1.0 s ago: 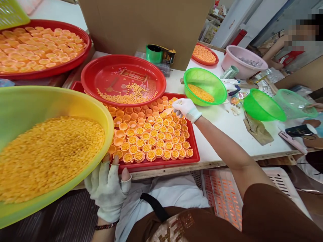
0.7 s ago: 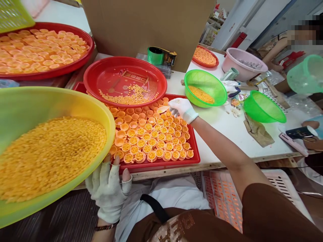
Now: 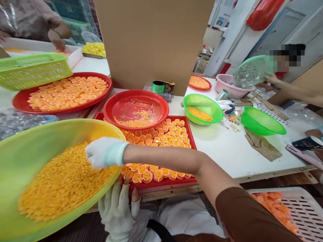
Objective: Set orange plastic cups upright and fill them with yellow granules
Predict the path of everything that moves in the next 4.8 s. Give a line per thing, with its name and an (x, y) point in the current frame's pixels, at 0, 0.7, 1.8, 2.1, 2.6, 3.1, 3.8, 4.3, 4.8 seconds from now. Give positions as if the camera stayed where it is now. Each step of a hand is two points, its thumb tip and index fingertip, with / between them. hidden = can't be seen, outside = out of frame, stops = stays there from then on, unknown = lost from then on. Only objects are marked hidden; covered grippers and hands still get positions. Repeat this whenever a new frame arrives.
small translucent plastic spoon: (154, 133) (137, 137) (88, 180) (80, 176) (160, 128) (165, 130) (103, 155) (80, 179) (147, 137)
right hand: (88, 163)/(94, 166) (142, 129)/(145, 130) (87, 170)/(88, 174) (85, 163)/(90, 161) (164, 121)/(166, 122) (169, 124)/(169, 125) (110, 143)/(108, 147) (87, 164)/(89, 163) (152, 129)/(153, 129)

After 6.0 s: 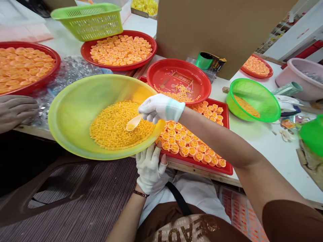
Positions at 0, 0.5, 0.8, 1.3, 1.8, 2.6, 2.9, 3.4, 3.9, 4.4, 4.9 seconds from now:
small translucent plastic spoon: (133, 124) (131, 128) (133, 123) (180, 111) (161, 102) (135, 124) (129, 129) (174, 111) (175, 111) (174, 112) (158, 105)
left hand: (164, 154)/(161, 142) (163, 154)/(160, 143) (164, 154)/(161, 142) (164, 153)/(160, 141) (164, 153)/(160, 142) (164, 154)/(161, 143) (164, 154)/(161, 142) (164, 154)/(161, 141) (164, 154)/(161, 141) (164, 154)/(162, 141) (98, 155)/(119, 136)
right hand: (139, 112)/(144, 112) (131, 121)/(133, 125) (136, 114)/(142, 113) (186, 105)/(187, 106) (169, 95)/(165, 99) (135, 118)/(135, 118) (132, 119)/(137, 118) (180, 104)/(182, 105) (180, 106)/(179, 107) (179, 106)/(180, 107) (167, 101)/(162, 104)

